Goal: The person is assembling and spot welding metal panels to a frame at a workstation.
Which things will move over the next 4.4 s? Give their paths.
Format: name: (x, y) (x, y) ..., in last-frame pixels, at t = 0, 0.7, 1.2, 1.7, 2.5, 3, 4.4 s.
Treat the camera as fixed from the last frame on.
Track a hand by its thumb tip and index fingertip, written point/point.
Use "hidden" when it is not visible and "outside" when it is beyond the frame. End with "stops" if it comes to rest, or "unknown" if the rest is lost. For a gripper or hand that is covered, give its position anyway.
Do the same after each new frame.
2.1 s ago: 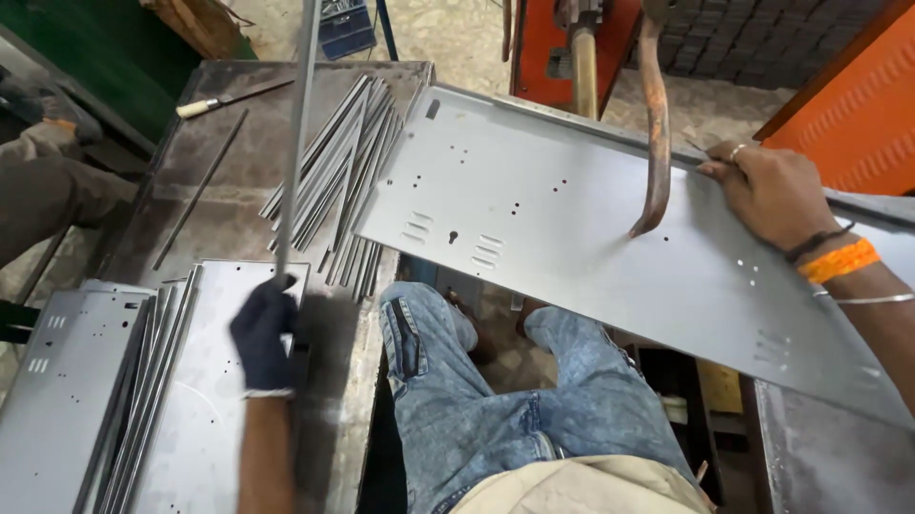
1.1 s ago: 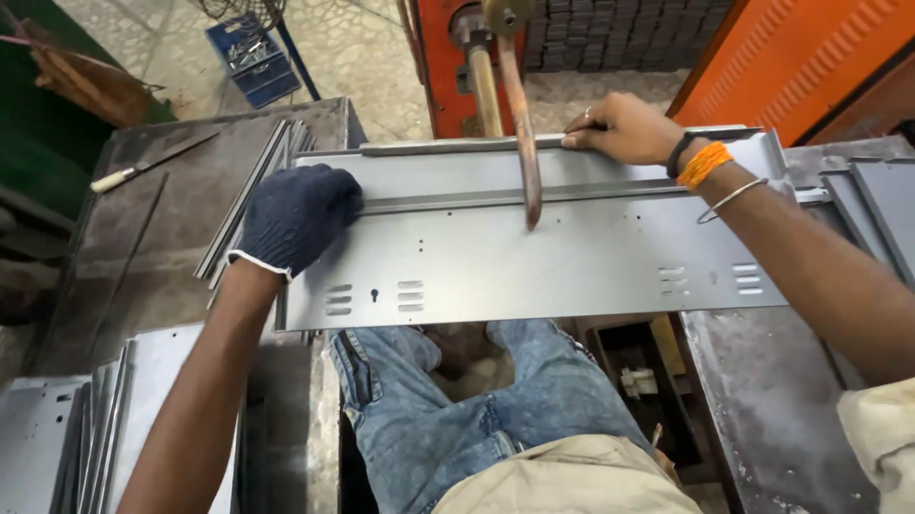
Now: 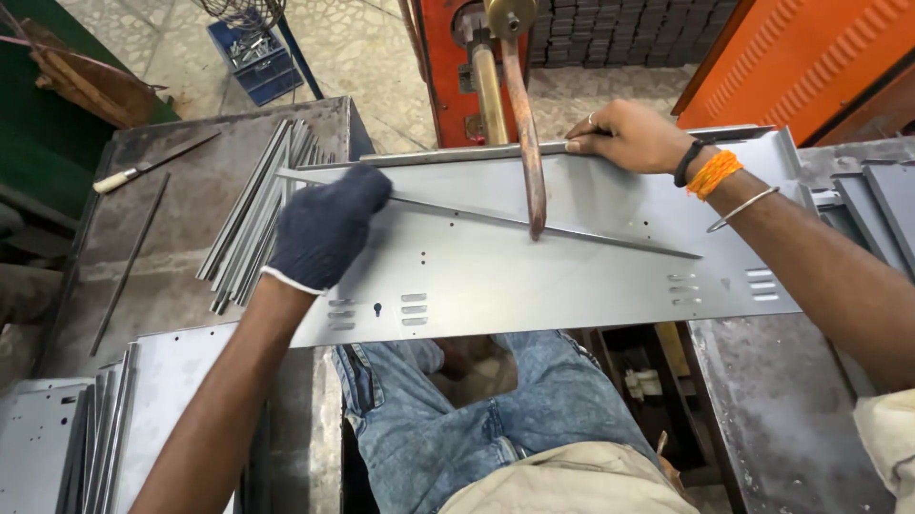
thin gray metal strip: (486, 216) (257, 221) (440, 196) (269, 167) (375, 230) (328, 253) (523, 164)
left hand: (372, 210)/(381, 202) (131, 156)/(107, 142) (344, 120)/(340, 101) (145, 84)/(94, 58) (342, 198)/(349, 195) (325, 201)/(336, 191) (515, 160)/(508, 143)

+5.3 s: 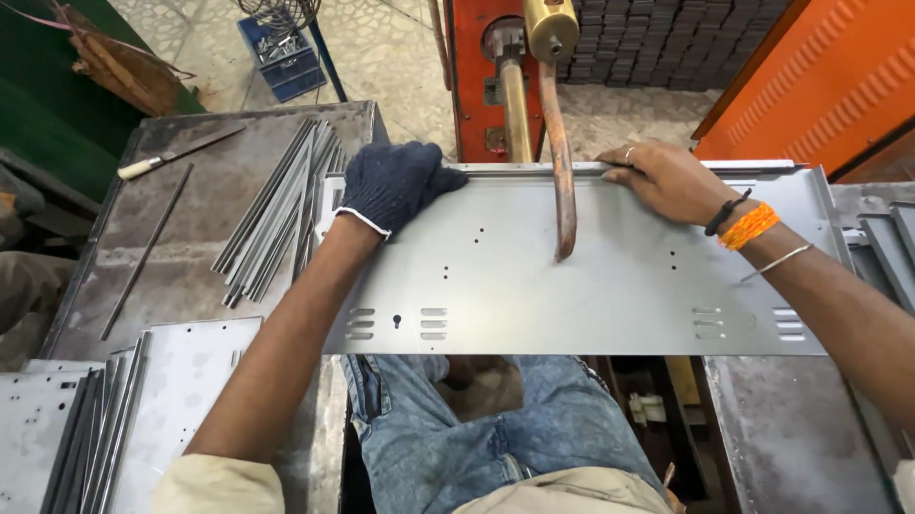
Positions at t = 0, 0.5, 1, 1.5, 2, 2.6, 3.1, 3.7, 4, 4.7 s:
gray louvered metal panel: (572, 258) (561, 251) (561, 252) (563, 253) (564, 253) (567, 255) (588, 317) (599, 345) (673, 333) (720, 334)
thin gray metal strip: (550, 173) (551, 172) (553, 173) (551, 172) (553, 172) (564, 172) (588, 222) (606, 248) (676, 229) (724, 232)
long metal guide channel: (593, 167) (577, 162) (579, 163) (570, 164) (569, 163) (575, 163) (599, 216) (619, 243) (685, 222) (733, 224)
left hand: (461, 174)/(425, 174) (362, 169)/(360, 161) (384, 178)/(356, 188) (350, 152)/(364, 147) (351, 171)/(372, 125) (381, 174)/(373, 169) (396, 230)/(381, 229) (406, 239)/(399, 239) (482, 239)/(467, 238) (529, 208)/(514, 158)
right hand: (610, 177)/(601, 157) (613, 170)/(588, 147) (602, 172)/(589, 153) (592, 171)/(585, 158) (586, 171)/(583, 160) (597, 167)/(601, 157) (618, 222)/(637, 220) (632, 241)/(642, 238) (694, 236)/(716, 231) (735, 234)/(766, 212)

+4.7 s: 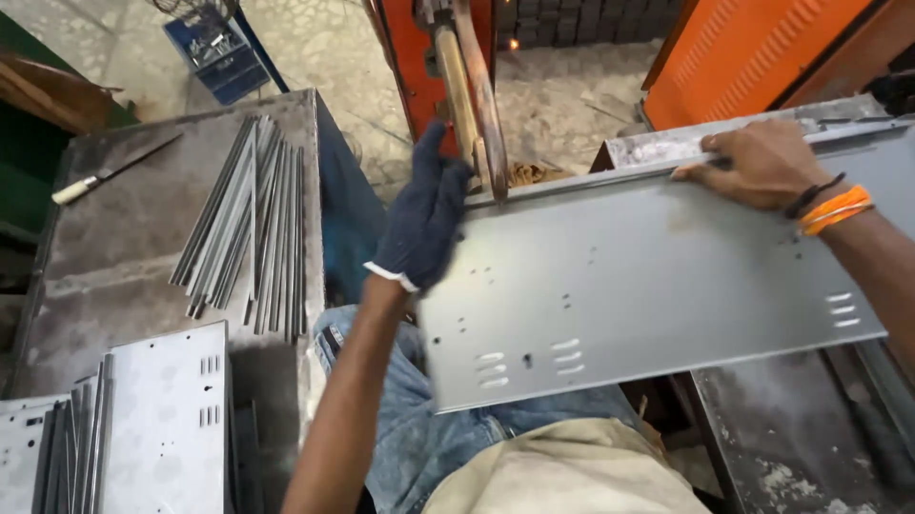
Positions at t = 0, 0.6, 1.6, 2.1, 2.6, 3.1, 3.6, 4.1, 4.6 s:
gray louvered metal panel: (672, 274) (693, 270) (456, 304) (457, 314) (353, 327) (349, 331) (361, 326) (430, 354) (457, 360)
thin gray metal strip: (665, 173) (690, 172) (444, 216) (442, 221) (346, 233) (344, 239) (356, 235) (415, 269) (441, 293)
long metal guide channel: (672, 164) (697, 163) (453, 206) (451, 211) (353, 224) (352, 230) (366, 226) (434, 258) (462, 284)
left hand: (461, 175)/(443, 127) (464, 171)/(466, 148) (475, 215)/(467, 203) (471, 221)/(465, 216) (392, 234)/(362, 240) (384, 235)/(367, 233) (389, 240)/(359, 248) (457, 267)/(428, 273) (469, 307)/(457, 282)
right hand: (683, 175)/(712, 149) (708, 180)/(744, 155) (563, 189)/(575, 184) (560, 200)/(557, 189) (550, 197)/(530, 184) (561, 202)/(557, 201) (562, 198)/(552, 191) (575, 258)/(565, 218) (561, 267)/(559, 240)

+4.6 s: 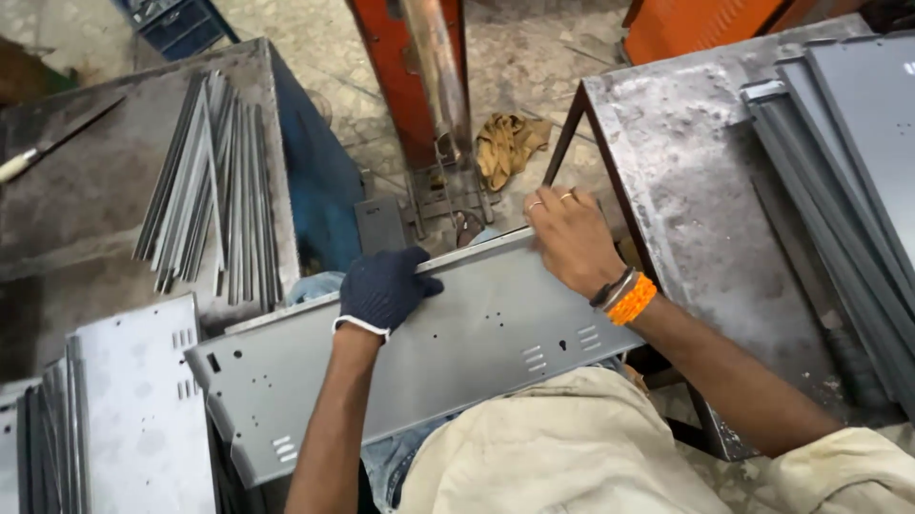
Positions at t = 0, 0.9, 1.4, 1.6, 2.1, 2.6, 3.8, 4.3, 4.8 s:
gray louvered metal panel: (429, 343) outside outside outside hidden hidden hidden (49, 471) (49, 471)
thin gray metal strip: (407, 274) (92, 476) outside outside hidden hidden hidden hidden hidden
long metal guide channel: (429, 263) (506, 328) (418, 336) (431, 327) (564, 326) (855, 250) (705, 234) (703, 125) (607, 140)
gray louvered metal panel: (879, 128) (879, 128) (879, 128) (879, 128) (879, 128) (879, 128) (864, 261) (646, 170) (471, 207)
left hand: (438, 287)/(424, 261) (102, 448)/(103, 443) (179, 410)/(164, 423) (167, 414)/(149, 414) (521, 299)/(535, 309) (620, 308)/(624, 311) (697, 318)/(696, 292) (564, 260)/(546, 207) (402, 273)/(399, 239)
right hand: (532, 238)/(528, 209) (552, 346)/(558, 344) (467, 348)/(479, 341) (474, 343)/(487, 334) (556, 350)/(577, 328) (838, 233)/(839, 220) (678, 238)/(688, 235) (698, 170)/(676, 161) (608, 157)/(597, 162)

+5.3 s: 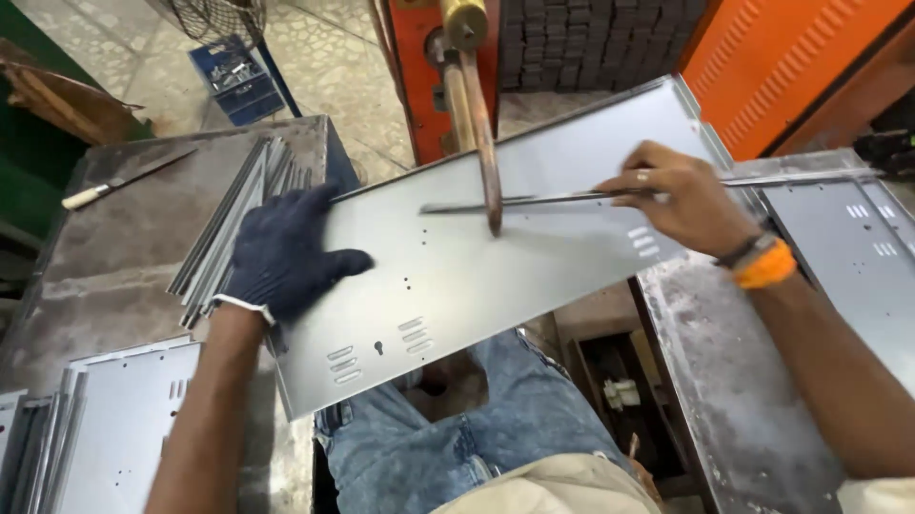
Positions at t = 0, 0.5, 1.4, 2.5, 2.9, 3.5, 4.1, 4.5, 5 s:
long metal guide channel: (636, 191) (531, 160) (531, 183) (529, 169) (533, 165) (530, 169) (523, 163) stops
gray louvered metal panel: (500, 243) (532, 254) (529, 273) (526, 253) (523, 247) (520, 255) (512, 256) (506, 254) (502, 258)
thin gray metal strip: hidden hidden (259, 249) (242, 241) (257, 268) (442, 244) (509, 238) (509, 238) (538, 211)
left hand: (368, 262)/(333, 184) (350, 212)/(356, 197) (283, 335)/(284, 337) (185, 398)/(206, 401) (42, 422)/(53, 399) (272, 270)/(272, 260) (350, 186)/(347, 159) (348, 188)/(346, 178) (347, 190)/(345, 179)
right hand: (615, 205)/(604, 187) (529, 163)/(535, 155) (548, 190)/(560, 188) (537, 169)/(542, 169) (538, 163)/(538, 161) (529, 167)/(536, 164) (522, 167)/(523, 163) (523, 200)/(530, 183) (553, 210)/(556, 210)

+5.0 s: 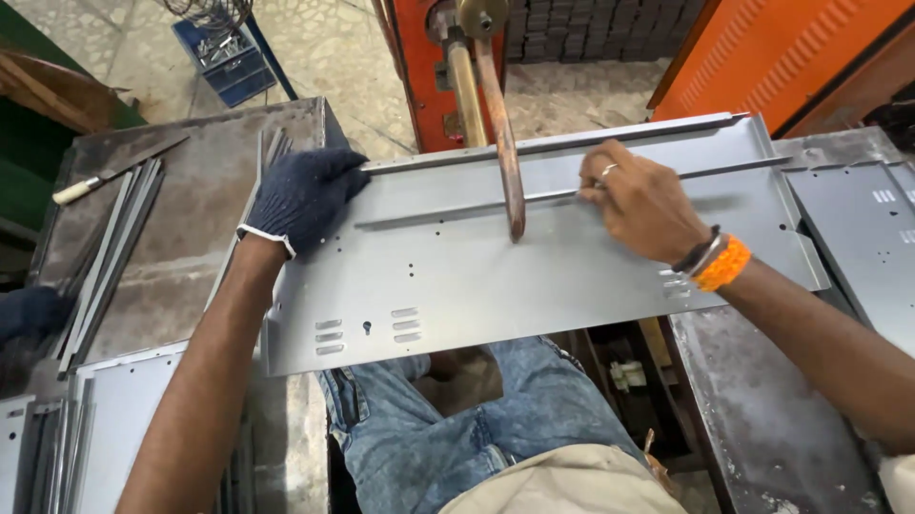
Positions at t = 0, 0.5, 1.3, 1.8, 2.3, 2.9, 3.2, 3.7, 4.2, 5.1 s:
long metal guide channel: (550, 143) (546, 132) (537, 126) (539, 124) (538, 124) (535, 128) (537, 131) (531, 138) (519, 140) (518, 148)
thin gray metal strip: (572, 194) (705, 181) (614, 233) (602, 182) (634, 184) (777, 134) (683, 129) (533, 149) (519, 148) (516, 156)
left hand: (362, 176)/(359, 163) (360, 182)/(354, 167) (360, 183)/(355, 169) (358, 184)/(354, 169) (350, 185)/(357, 171) (358, 185)/(356, 172) (356, 186)/(359, 169) (346, 183)/(358, 171) (314, 190)/(318, 191) (308, 167)/(312, 150)
right hand: (589, 193)/(592, 193) (687, 198)/(694, 170) (572, 253)/(575, 231) (584, 224)/(583, 192) (634, 181)/(616, 158) (761, 142)/(757, 138) (654, 126)/(652, 124) (532, 150)/(549, 134) (530, 148)/(538, 143) (529, 159)/(528, 151)

